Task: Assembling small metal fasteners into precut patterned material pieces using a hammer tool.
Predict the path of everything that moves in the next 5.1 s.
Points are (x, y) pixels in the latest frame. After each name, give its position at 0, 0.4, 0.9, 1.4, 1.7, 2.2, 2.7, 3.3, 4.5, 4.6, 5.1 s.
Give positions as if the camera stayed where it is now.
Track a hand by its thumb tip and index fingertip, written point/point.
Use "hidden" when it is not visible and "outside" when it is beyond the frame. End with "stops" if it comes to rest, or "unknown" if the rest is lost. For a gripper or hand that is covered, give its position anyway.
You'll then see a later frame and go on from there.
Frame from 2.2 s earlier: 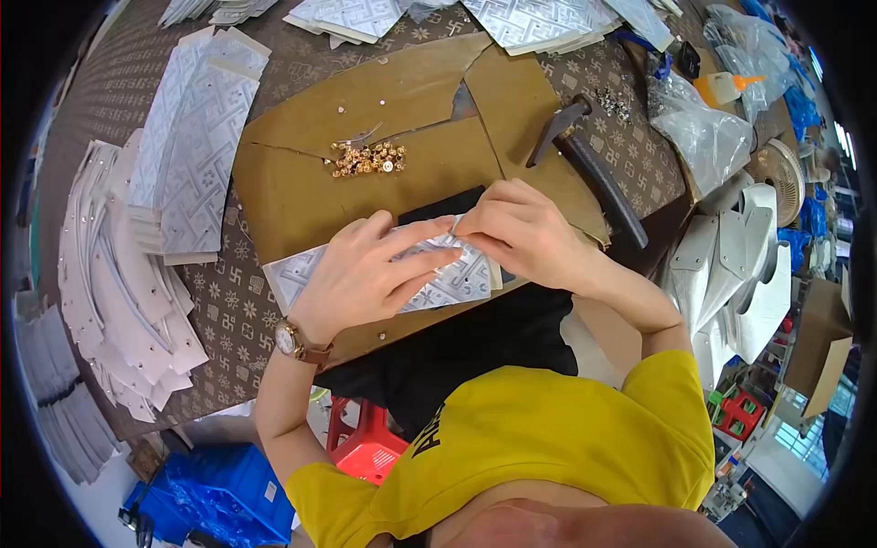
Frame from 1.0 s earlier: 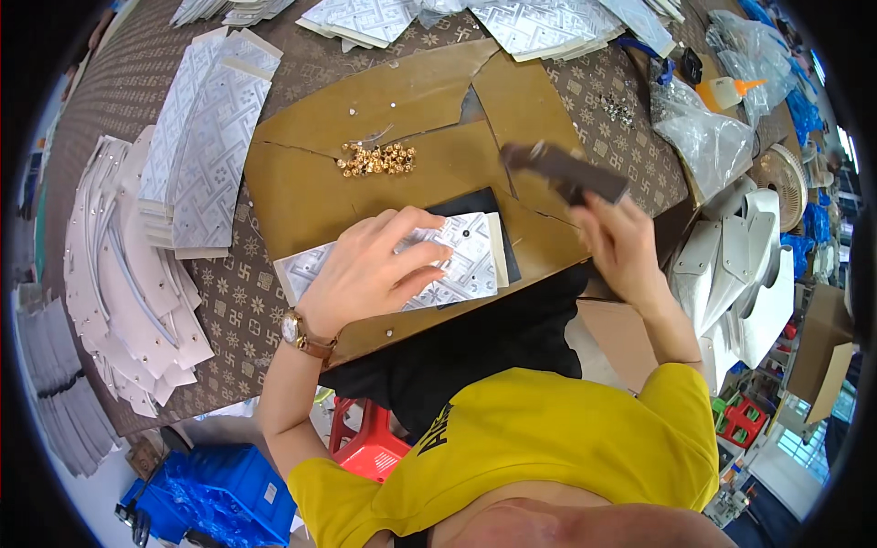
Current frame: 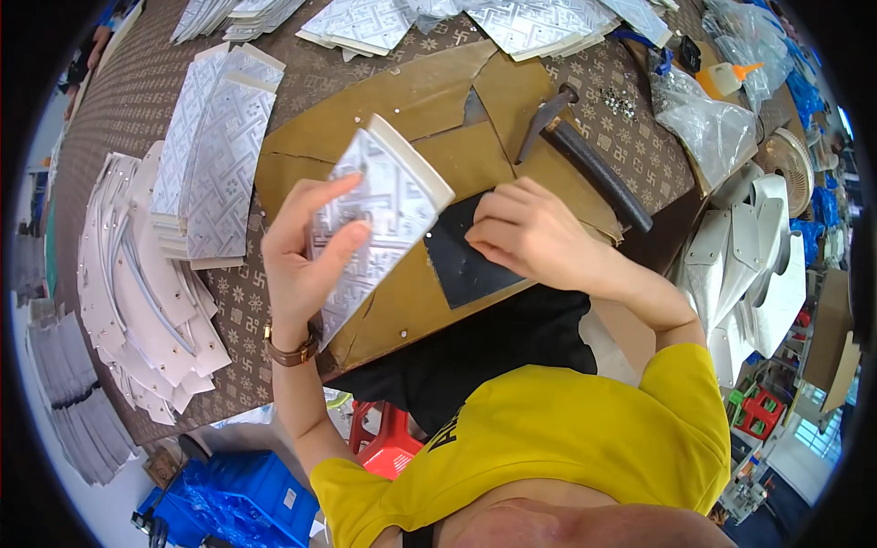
claw hammer with dark handle: (582, 155) (582, 155) (582, 155) (582, 155) (582, 155) (582, 155) (582, 155) (582, 155) (645, 281) (536, 258) (581, 161)
silver patterned panel with pale pink reverse: (367, 226) (417, 257) (411, 253) (412, 250) (413, 249) (412, 248) (410, 250) (410, 250) (410, 248) (410, 247) (299, 249)
left hand: (362, 231)/(352, 183) (444, 257)/(453, 223) (432, 251)/(435, 217) (439, 261)/(441, 235) (449, 276)/(454, 247) (448, 272)/(461, 252) (447, 267)/(456, 255) (450, 278)/(460, 255) (453, 279)/(457, 252) (454, 278)/(456, 251) (310, 233)/(336, 198)
right hand: (483, 244)/(478, 235) (514, 228)/(511, 215) (500, 225)/(494, 212) (496, 224)/(492, 209) (500, 225)/(495, 213) (501, 225)/(494, 214) (632, 132)/(634, 126) (572, 172)/(569, 167) (571, 251)/(574, 217) (548, 282)/(548, 247) (565, 154)/(567, 128)

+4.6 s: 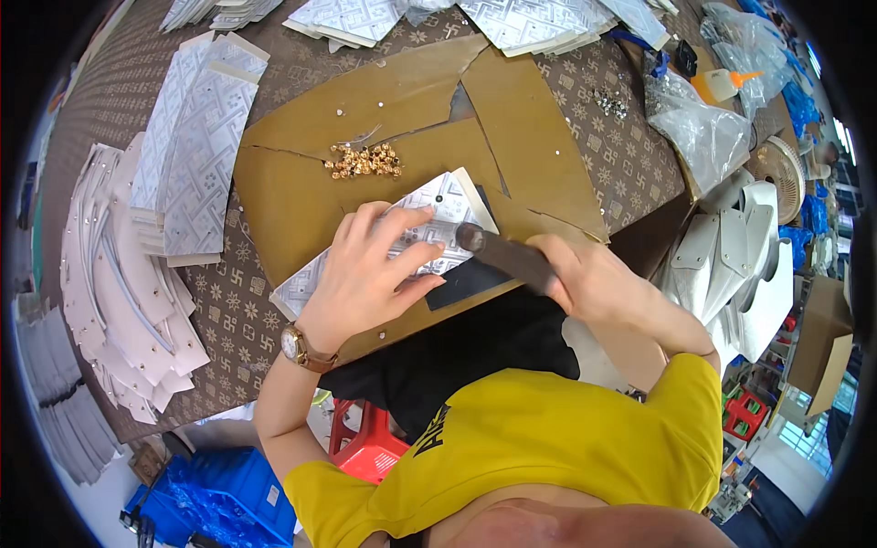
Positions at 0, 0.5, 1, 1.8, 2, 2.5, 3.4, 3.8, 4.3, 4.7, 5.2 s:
claw hammer with dark handle: (518, 260) (569, 162) (580, 172) stops
silver patterned panel with pale pink reverse: (386, 247) (271, 250) (334, 252) (250, 213) (253, 215) (382, 285) (391, 269) (391, 270) (397, 266) (395, 267) (387, 272)
left hand: (432, 279)/(435, 252) (282, 233)/(310, 196) (357, 190)/(394, 161) (223, 199)/(232, 172) (225, 201)/(229, 167) (396, 264)/(403, 233) (422, 303)/(440, 260) (418, 309)/(441, 262) (417, 304)/(444, 257) (420, 304)/(450, 257) (428, 311)/(452, 254)
right hand: (529, 286)/(531, 250) (552, 155)/(556, 128) (382, 155)/(379, 162) (409, 172)/(406, 163) (411, 179)/(411, 169) (479, 240)/(477, 227) (472, 230)/(467, 215) (468, 230)/(468, 215) (605, 126)/(608, 121) (586, 104)/(586, 95) (482, 231)/(483, 223)

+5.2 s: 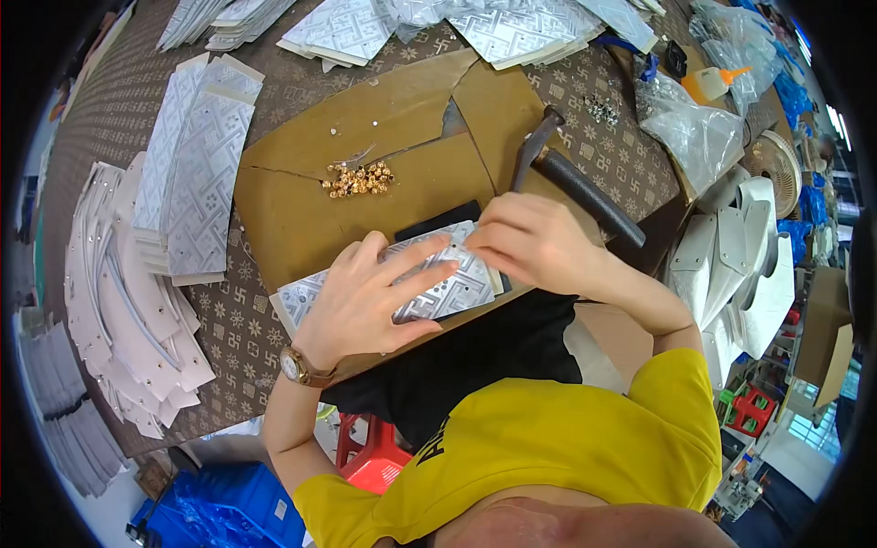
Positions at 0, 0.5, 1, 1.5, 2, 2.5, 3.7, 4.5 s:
claw hammer with dark handle: (575, 181) (566, 177) (598, 287) (569, 156) (580, 169) stops
silver patterned panel with pale pink reverse: (391, 285) (386, 285) (389, 281) (299, 237) (286, 246) (390, 260) (411, 250) (393, 262)
left hand: (431, 323)/(453, 267) (430, 322)/(451, 268) (429, 318)/(442, 269) (364, 281)/(318, 182) (315, 219)/(286, 178) (406, 274)/(403, 230) (408, 273)/(417, 233) (417, 269)/(423, 233)
right hand: (483, 244)/(483, 236) (541, 187)/(550, 169) (568, 264)/(570, 235) (547, 149)/(552, 134) (409, 201)/(403, 193) (488, 235)/(485, 229) (477, 235)/(475, 218) (601, 124)/(602, 119)

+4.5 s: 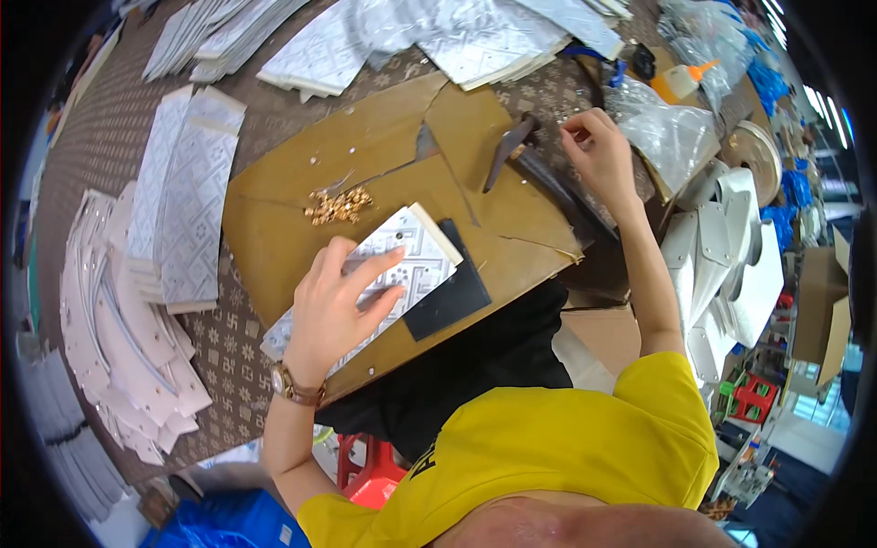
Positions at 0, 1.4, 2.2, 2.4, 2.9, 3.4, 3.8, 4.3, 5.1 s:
claw hammer with dark handle: (545, 178) (659, 217) (545, 181) stops
silver patterned panel with pale pink reverse: (367, 286) (367, 293) (320, 264) (172, 293) (107, 305) stops
silver patterned panel with pale pink reverse: (196, 214) (196, 214) (196, 214) (196, 214) (196, 214) (205, 189) (145, 262) (221, 242) (345, 241)
left hand: (396, 291)/(399, 256) (401, 297)/(395, 262) (359, 281)/(318, 211) (159, 286)/(116, 281) (192, 203)/(168, 175) (185, 200)/(173, 198) (128, 237)/(125, 228) (208, 217)/(215, 179) (330, 223)/(329, 189)
right hand: (566, 134)/(567, 129) (556, 239)/(566, 234) (446, 135)/(443, 122) (397, 160)/(393, 152) (390, 201)/(387, 194) (396, 203)/(392, 197) (388, 192)/(385, 184) (398, 210)/(395, 203) (439, 302)/(427, 276)

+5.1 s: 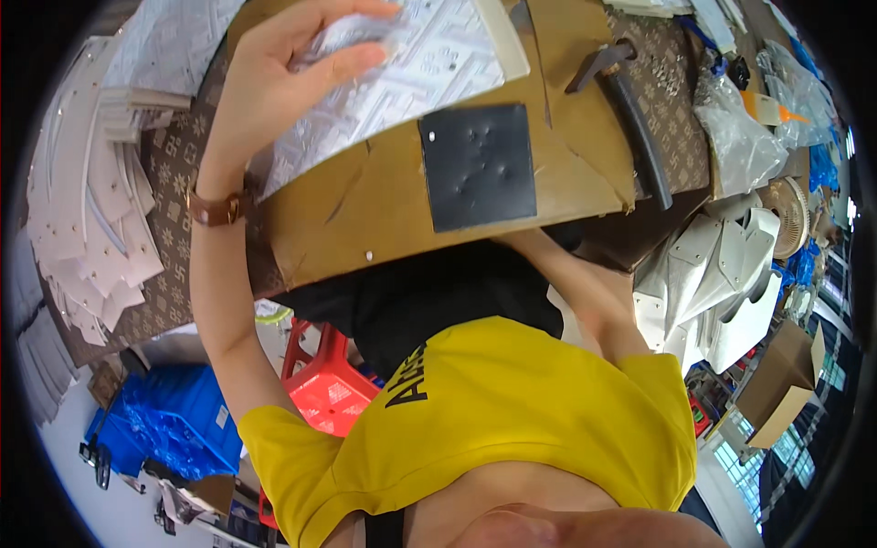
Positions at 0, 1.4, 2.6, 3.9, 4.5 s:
silver patterned panel with pale pink reverse: (384, 85) (361, 122) (352, 90) (391, 178) (397, 177)
left hand: (371, 59)/(382, 22) (399, 74)/(410, 32) (357, 66)/(363, 32) (424, 194)/(457, 163) (424, 187)/(453, 166)
right hand: (451, 198)/(445, 167) (442, 217)/(438, 205) (508, 160)/(495, 146) (503, 171)/(501, 148) (640, 100)/(642, 94)

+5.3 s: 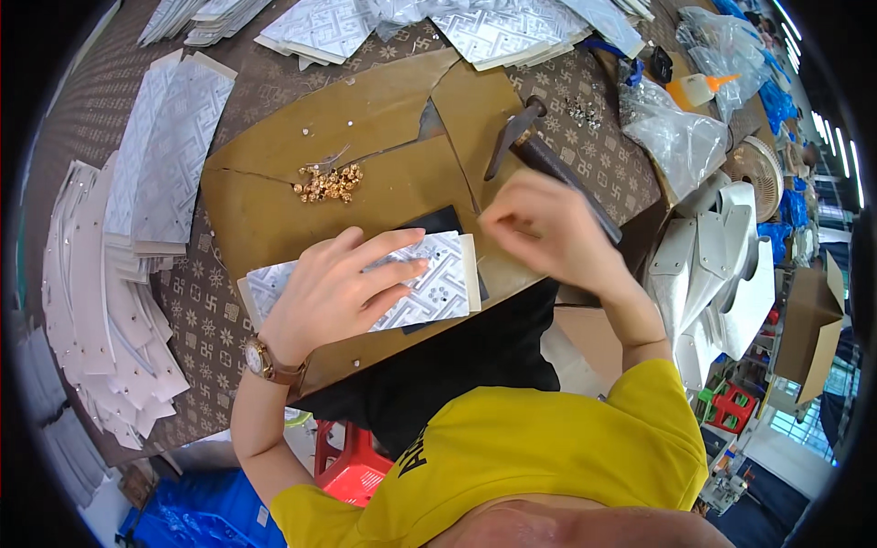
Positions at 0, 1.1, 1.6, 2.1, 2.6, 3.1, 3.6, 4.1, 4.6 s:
right hand: (496, 226)/(493, 221) (554, 174)/(571, 153) (527, 215)/(538, 201) (400, 180)/(399, 167) (363, 193)/(363, 181) (364, 197)/(369, 189) (374, 195)/(381, 188) stops

